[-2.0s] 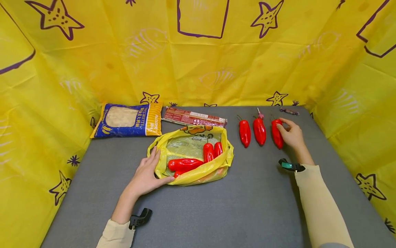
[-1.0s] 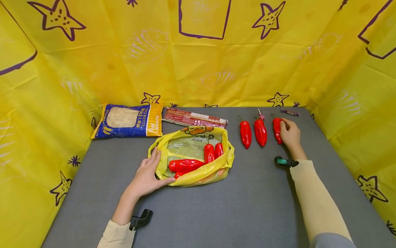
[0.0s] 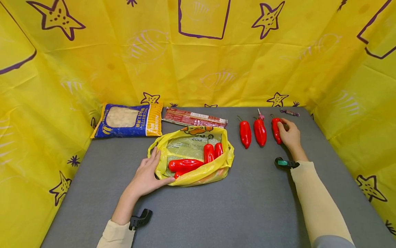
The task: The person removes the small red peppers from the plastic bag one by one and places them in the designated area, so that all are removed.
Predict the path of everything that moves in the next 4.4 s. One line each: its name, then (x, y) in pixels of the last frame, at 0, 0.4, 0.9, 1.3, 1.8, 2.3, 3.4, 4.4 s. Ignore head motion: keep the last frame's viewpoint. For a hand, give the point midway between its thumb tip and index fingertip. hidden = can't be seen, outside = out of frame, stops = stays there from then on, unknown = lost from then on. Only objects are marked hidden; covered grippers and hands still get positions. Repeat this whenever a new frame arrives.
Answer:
right hand: (281, 120) (282, 117) (260, 113) (229, 117) (196, 120) (179, 126) (169, 168) (169, 166)

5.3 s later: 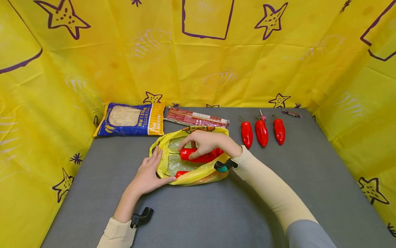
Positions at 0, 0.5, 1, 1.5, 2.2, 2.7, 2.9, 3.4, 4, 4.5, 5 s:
small red pepper: (197, 155) (200, 152) (210, 149) (222, 144) (241, 148) (263, 148) (273, 147) (291, 142) (296, 135) (295, 133) (294, 131)
right hand: (181, 155) (185, 150) (198, 143) (213, 136) (235, 137) (258, 136) (270, 134) (290, 129) (297, 123) stops

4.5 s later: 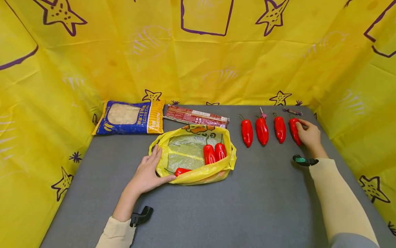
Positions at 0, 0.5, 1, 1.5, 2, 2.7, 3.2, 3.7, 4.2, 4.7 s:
right hand: (299, 120) (301, 120) (303, 121) (287, 118) (250, 119) (203, 122) (179, 128) (168, 153) (170, 171) (176, 176)

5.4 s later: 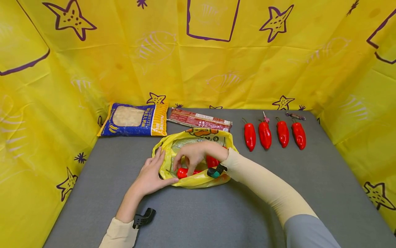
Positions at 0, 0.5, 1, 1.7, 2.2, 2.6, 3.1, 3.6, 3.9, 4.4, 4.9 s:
small red pepper: (187, 173) (187, 173) (187, 172) (192, 166) (192, 159) (192, 157) (198, 148) (217, 148) (237, 153) (261, 161) (265, 167)
right hand: (178, 176) (176, 178) (175, 177) (178, 168) (175, 157) (176, 152) (184, 138) (208, 137) (230, 141) (256, 150) (263, 155)

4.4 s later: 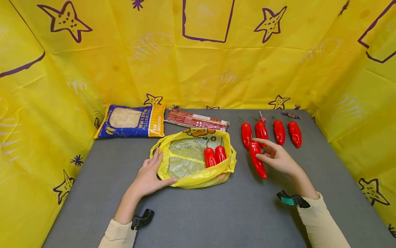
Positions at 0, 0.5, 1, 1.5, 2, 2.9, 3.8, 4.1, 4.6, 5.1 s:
small red pepper: (257, 160) (263, 165) (263, 166) (262, 166) (262, 165) (258, 161) stops
right hand: (253, 149) (260, 154) (258, 155) (257, 155) (258, 155) (260, 153) (229, 134) (212, 128) (196, 136) (200, 148)

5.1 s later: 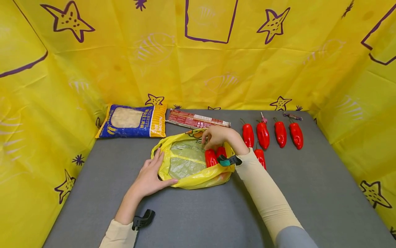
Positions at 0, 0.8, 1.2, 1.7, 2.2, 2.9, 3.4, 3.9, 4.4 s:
small red pepper: (211, 158) (206, 160) (204, 158) (203, 156) (202, 154) (202, 151) (202, 150) (205, 146) (217, 144)
right hand: (201, 148) (197, 158) (196, 158) (192, 150) (191, 148) (190, 144) (190, 143) (195, 138) (209, 131)

